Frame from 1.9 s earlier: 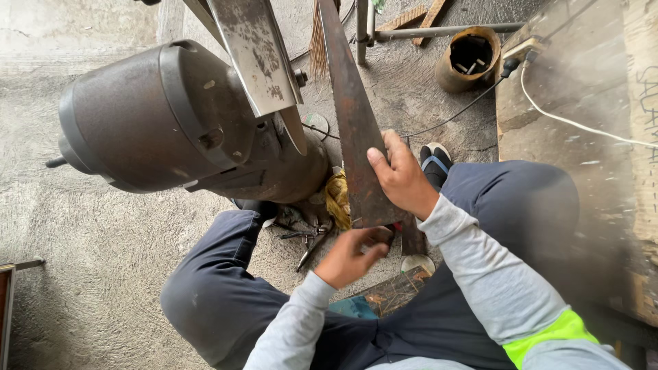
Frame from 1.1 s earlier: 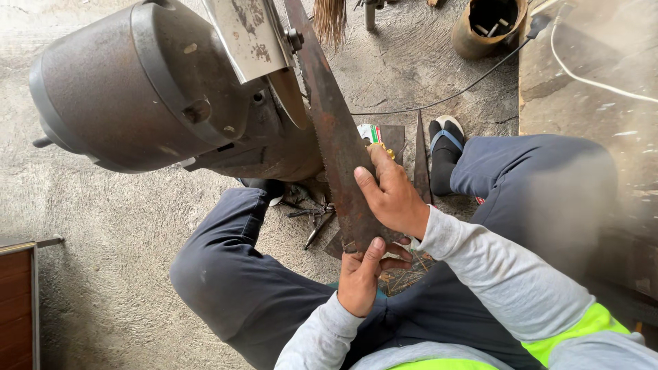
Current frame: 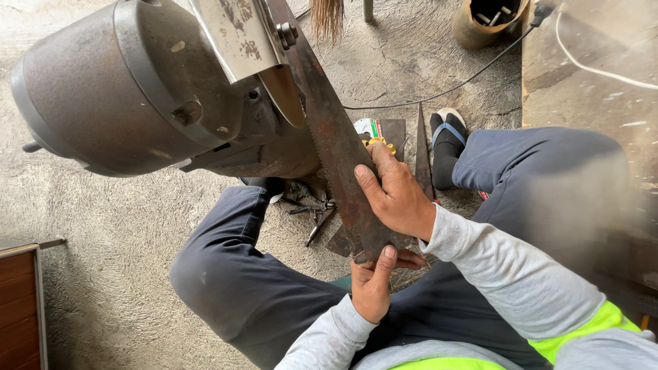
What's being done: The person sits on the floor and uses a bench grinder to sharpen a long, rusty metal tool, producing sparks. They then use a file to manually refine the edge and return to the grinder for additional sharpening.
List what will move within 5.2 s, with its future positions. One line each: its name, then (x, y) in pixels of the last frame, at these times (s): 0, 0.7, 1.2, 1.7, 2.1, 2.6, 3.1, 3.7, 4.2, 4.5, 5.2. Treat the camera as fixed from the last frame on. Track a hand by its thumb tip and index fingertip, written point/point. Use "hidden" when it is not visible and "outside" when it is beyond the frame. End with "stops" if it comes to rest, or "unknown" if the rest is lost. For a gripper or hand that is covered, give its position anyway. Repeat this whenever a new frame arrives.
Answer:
long rusty tapered saw blade: (335, 142) (336, 142) (336, 140) (334, 138) (333, 137) (333, 135) (348, 140) (345, 139) stops
left hand: (390, 247)/(408, 238) (391, 247)/(407, 237) (392, 245)/(409, 237) (391, 243)/(407, 236) (390, 242)/(406, 235) (390, 241)/(409, 236) (386, 233)/(407, 236) stops
right hand: (358, 167)/(358, 157) (359, 166)/(361, 159) (360, 166)/(361, 159) (360, 166)/(362, 155) (359, 163)/(362, 151) (359, 160)/(363, 153) (366, 151)/(373, 150) (363, 152)/(369, 145) stops

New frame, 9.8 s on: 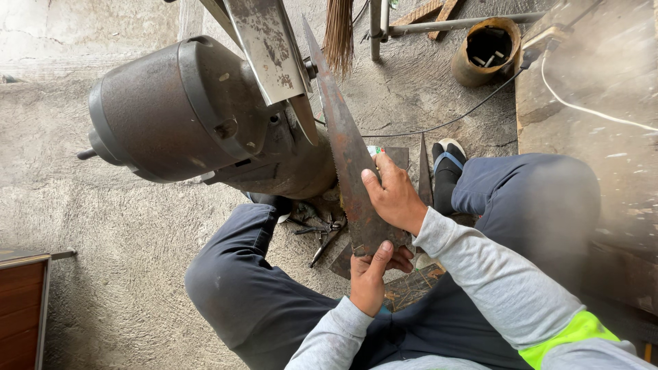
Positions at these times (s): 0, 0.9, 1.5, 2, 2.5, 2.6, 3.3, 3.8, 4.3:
long rusty tapered saw blade: (352, 158) (345, 151) (347, 152) (347, 152) (345, 149) (344, 148) (343, 141) (341, 134) (341, 129)
left hand: (387, 243)/(403, 247) (398, 254)/(409, 252) (399, 255)/(410, 253) (398, 255)/(408, 251) (395, 253)/(407, 249) (396, 253)/(408, 250) (395, 246)/(407, 244) (394, 241)/(406, 241) (393, 237)/(404, 232)
right hand: (367, 170)/(371, 163) (367, 168)/(370, 167) (369, 171)/(369, 169) (368, 170)/(370, 169) (365, 170)/(368, 170) (365, 169)/(367, 168) (364, 163)/(366, 161) (361, 156)/(365, 156) (360, 150)/(362, 149)

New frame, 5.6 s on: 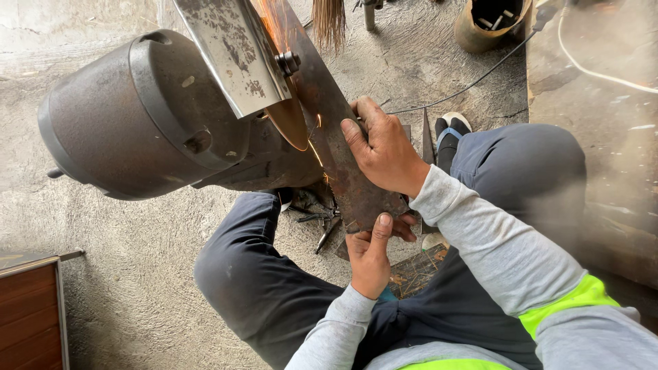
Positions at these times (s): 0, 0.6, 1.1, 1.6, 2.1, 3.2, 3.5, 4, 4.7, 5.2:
long rusty tapered saw blade: (323, 103) (321, 97) (319, 91) (317, 80) (316, 71) (309, 52) (308, 47) (306, 41) (302, 39) (318, 63)
left hand: (386, 215)/(409, 226) (383, 209)/(407, 221) (380, 202)/(406, 210) (377, 193)/(404, 200) (376, 186)/(402, 195) (370, 164)/(398, 173) (367, 159)/(395, 169) (364, 153)/(395, 163) (360, 147)/(389, 157) (363, 153)/(391, 162)
right hand: (345, 122)/(349, 119) (342, 113)/(347, 112) (340, 105)/(346, 106) (337, 95)/(342, 95) (334, 87)/(338, 89) (327, 64)/(333, 67) (324, 59)/(329, 59) (324, 53)/(330, 58) (322, 46)/(327, 51) (343, 76)/(345, 75)

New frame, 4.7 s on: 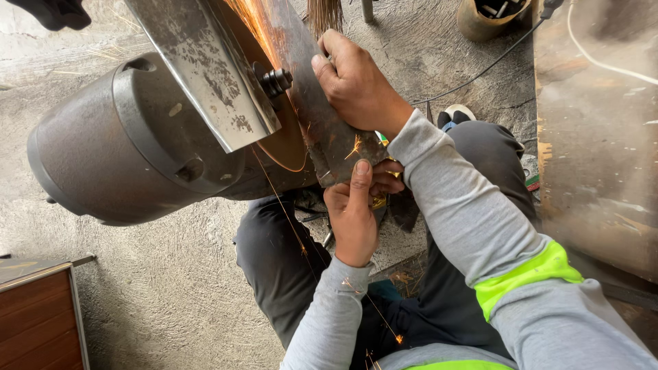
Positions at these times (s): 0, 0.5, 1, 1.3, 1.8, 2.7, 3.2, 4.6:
long rusty tapered saw blade: (296, 53) (314, 77) (314, 83) (314, 83) (310, 78) (309, 64) (305, 57) (299, 45)
left hand: (361, 165)/(391, 172) (364, 170)/(393, 177) (369, 175)/(393, 187) (369, 173)/(395, 184) (367, 167)/(394, 180) (365, 153)/(390, 163) (362, 146)/(387, 152) (357, 126)/(381, 133)
right hand: (317, 58)/(323, 62) (340, 89)/(343, 86) (333, 111)/(341, 105) (335, 108)/(345, 103) (330, 99)/(342, 99) (323, 84)/(338, 85) (322, 77)/(340, 81) (313, 55)/(330, 62)

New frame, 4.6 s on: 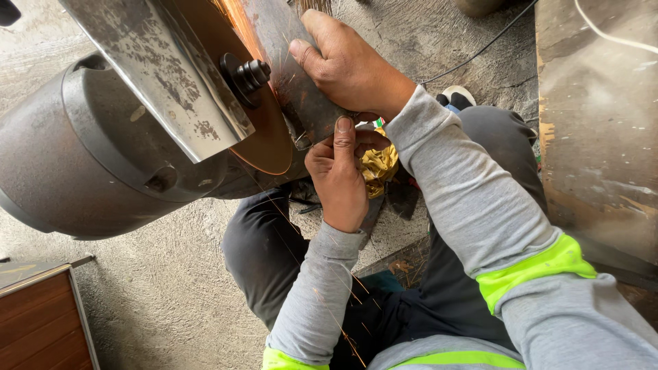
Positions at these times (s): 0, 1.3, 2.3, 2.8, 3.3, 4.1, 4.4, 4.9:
long rusty tapered saw blade: (278, 33) (276, 26) (273, 23) (269, 23) (265, 26) (352, 104) (364, 141) (388, 181)
left hand: (346, 122)/(373, 127) (338, 105)/(366, 107) (332, 97)/(362, 103) (329, 99)/(359, 103) (329, 102)/(359, 107) (378, 206)/(396, 202) (374, 244)/(391, 238) (366, 286)/(370, 291)
right hand: (295, 43)/(315, 50) (288, 29)/(280, 12) (290, 18)/(300, 35) (288, 16)/(301, 33) (287, 16)/(302, 36) (369, 95)/(349, 95) (390, 129)/(369, 125) (421, 155)/(411, 154)

